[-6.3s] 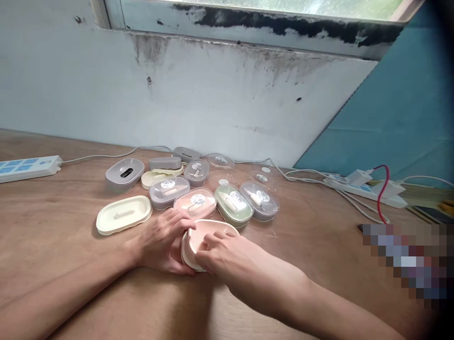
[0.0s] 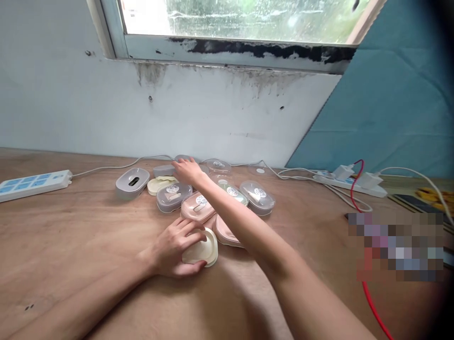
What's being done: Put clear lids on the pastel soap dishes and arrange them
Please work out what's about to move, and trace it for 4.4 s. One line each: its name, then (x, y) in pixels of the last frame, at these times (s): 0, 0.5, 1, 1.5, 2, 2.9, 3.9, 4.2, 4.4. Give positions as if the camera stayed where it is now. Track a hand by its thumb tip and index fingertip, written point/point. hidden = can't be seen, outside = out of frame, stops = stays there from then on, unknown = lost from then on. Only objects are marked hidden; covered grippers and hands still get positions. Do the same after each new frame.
cream soap dish base: (199, 247) (197, 247) (196, 244) (188, 259) (188, 259) hidden hidden hidden hidden
grey soap dish tray: (165, 170) (167, 164) (202, 209) (188, 235) (190, 242) (188, 247) (195, 249) stops
clear lid with sticker: (223, 179) (223, 179) (223, 179) (223, 179) (223, 179) (223, 179) (224, 178) (231, 172) (234, 170)
left hand: (204, 262)/(209, 241) (202, 255)/(200, 239) (190, 235)/(189, 239) (165, 208)/(160, 228) (181, 226)/(167, 233) (177, 226)/(170, 232) (178, 230)/(169, 234) stops
right hand: (174, 176)/(175, 168) (173, 175)/(178, 175) (211, 226)/(216, 222) (202, 258)/(204, 251) (199, 275)/(195, 241) (189, 266)/(175, 243) (237, 183)/(237, 190) (241, 176)/(238, 174) (239, 172)/(239, 161)

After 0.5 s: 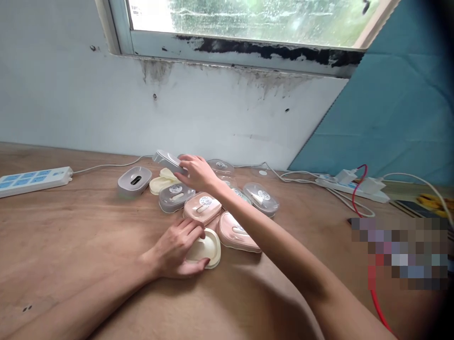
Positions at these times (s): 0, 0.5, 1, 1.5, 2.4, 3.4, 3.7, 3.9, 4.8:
cream soap dish base: (202, 248) (202, 246) (193, 261) (193, 261) hidden hidden hidden hidden hidden
grey soap dish tray: (171, 163) (208, 211) (192, 237) (193, 244) (192, 248) (198, 250) stops
clear lid with sticker: (227, 181) (227, 181) (227, 181) (227, 181) (227, 181) (228, 179) (235, 173) (239, 171) (202, 242)
left hand: (206, 257)/(205, 241) (196, 237)/(193, 241) (169, 208)/(163, 228) (184, 227)/(171, 233) (181, 227)/(174, 233) (182, 231)/(173, 235) (182, 231)/(173, 235) (183, 231)/(175, 236) (197, 264)/(191, 222)
right hand: (177, 175)/(182, 175) (218, 228)/(224, 225) (207, 260)/(209, 253) (204, 278)/(199, 243) (193, 268)/(179, 244) (241, 184)/(240, 191) (246, 177)/(243, 175) (245, 173)/(245, 162) (215, 270)/(206, 229)

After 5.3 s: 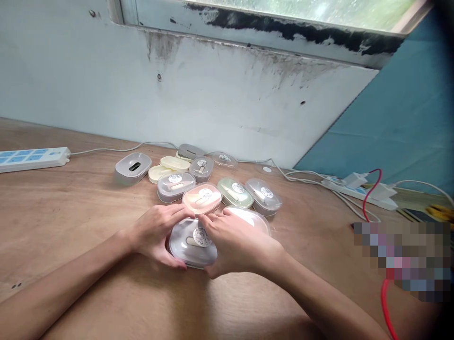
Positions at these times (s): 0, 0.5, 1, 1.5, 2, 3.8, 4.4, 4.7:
grey soap dish tray: (193, 245) (191, 244) (187, 245) (188, 247) (188, 246) (295, 198) (298, 200) (298, 200)
clear lid with sticker: (195, 239) (194, 240) (191, 240) (192, 241) (190, 240) (292, 194) stops
grey soap dish tray: (133, 166) (133, 166) (133, 166) (133, 166) (133, 166) (133, 166) (135, 166) (160, 172)
left hand: (187, 269)/(199, 221) (180, 277)/(195, 222) (182, 271)/(192, 225) (181, 262)/(194, 226) (181, 259)/(193, 225) (157, 183)/(158, 173) (140, 177)/(129, 161) (159, 191)/(146, 165)
right hand: (207, 273)/(198, 225) (202, 275)/(195, 222) (202, 274)/(192, 221) (204, 273)/(194, 224) (201, 272)/(191, 221) (274, 187)/(279, 168) (257, 192)/(256, 174) (246, 200)/(242, 177)

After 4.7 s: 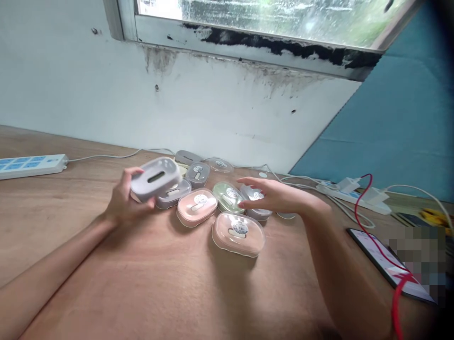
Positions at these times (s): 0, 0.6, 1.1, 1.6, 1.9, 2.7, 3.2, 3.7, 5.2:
grey soap dish tray: (155, 178) (189, 220) (228, 196) (232, 200) (230, 199) (236, 198) (219, 217) (193, 228) (190, 240)
green soap dish tray: hidden hidden (133, 171) (127, 174) (117, 175) stops
cream soap dish base: (154, 179) (154, 179) (154, 179) (154, 179) (151, 180) (208, 240) (190, 243) (187, 252) (188, 260)
left hand: (154, 197)/(142, 172) (179, 243)/(181, 202) (141, 178)/(130, 170) (151, 191)/(150, 187) (150, 186)/(143, 189) (190, 258)/(185, 253) (172, 256)/(170, 250) (177, 259)/(186, 216) (168, 207)/(166, 209)
right hand: (239, 206)/(236, 182) (203, 242)/(184, 200) (232, 215)/(227, 182) (234, 218)/(233, 192) (234, 217)/(231, 188) (237, 213)/(236, 189) (230, 242)/(216, 204) (205, 258)/(197, 215) (195, 269)/(195, 230)

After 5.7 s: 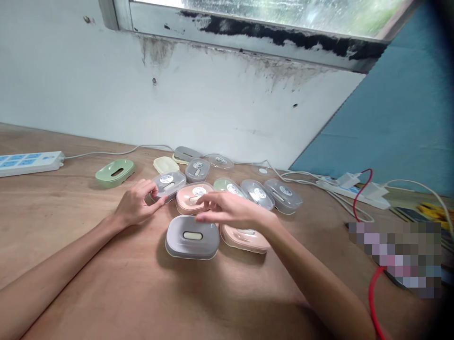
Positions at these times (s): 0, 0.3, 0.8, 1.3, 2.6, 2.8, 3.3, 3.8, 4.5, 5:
clear lid with sticker: (219, 161) (219, 161) (214, 159) (208, 177) (192, 231) (192, 231) (193, 232) (195, 231) (192, 234) (188, 235)
left hand: (165, 198)/(154, 199) (180, 236)/(167, 226) (176, 267)/(171, 228) (177, 261)/(175, 232) (182, 262)/(188, 222) (182, 263)/(188, 221) (184, 259)/(189, 217) (183, 262)/(189, 218) (181, 258)/(186, 223) (180, 260)/(181, 224)
right hand: (196, 221)/(199, 211) (224, 169)/(222, 166) (215, 170)/(218, 158) (209, 194)/(209, 173) (190, 262)/(181, 214) (191, 263)/(180, 211) (189, 262)/(183, 211) (202, 265)/(182, 212) (197, 269)/(184, 212) (185, 265)/(185, 212)

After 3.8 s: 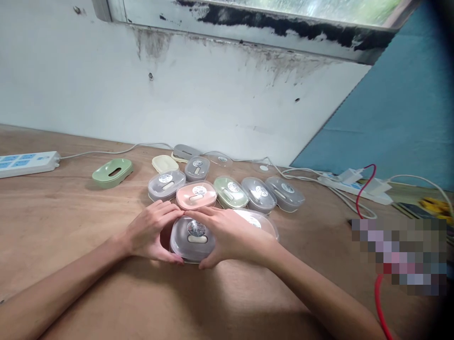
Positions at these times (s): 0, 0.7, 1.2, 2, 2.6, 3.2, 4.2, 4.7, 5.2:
grey soap dish tray: (194, 240) (192, 242) (187, 243) (187, 243) (193, 243) (202, 215) (252, 167) (243, 174) (235, 173)
clear lid with sticker: (195, 233) (193, 236) (188, 238) (189, 237) (194, 237) (204, 206) (253, 162) (245, 169) (237, 169)
left hand: (184, 265)/(189, 219) (181, 261)/(186, 223) (180, 263)/(182, 225) (181, 266)/(174, 232) (178, 267)/(185, 224) (172, 240)/(178, 191) (183, 227)/(187, 204) stops
right hand: (203, 268)/(182, 213) (199, 271)/(184, 212) (185, 267)/(184, 213) (178, 279)/(179, 215) (204, 274)/(183, 215) (211, 245)/(193, 192) (252, 173)/(255, 161) (246, 181)/(249, 170) (239, 182)/(240, 169)

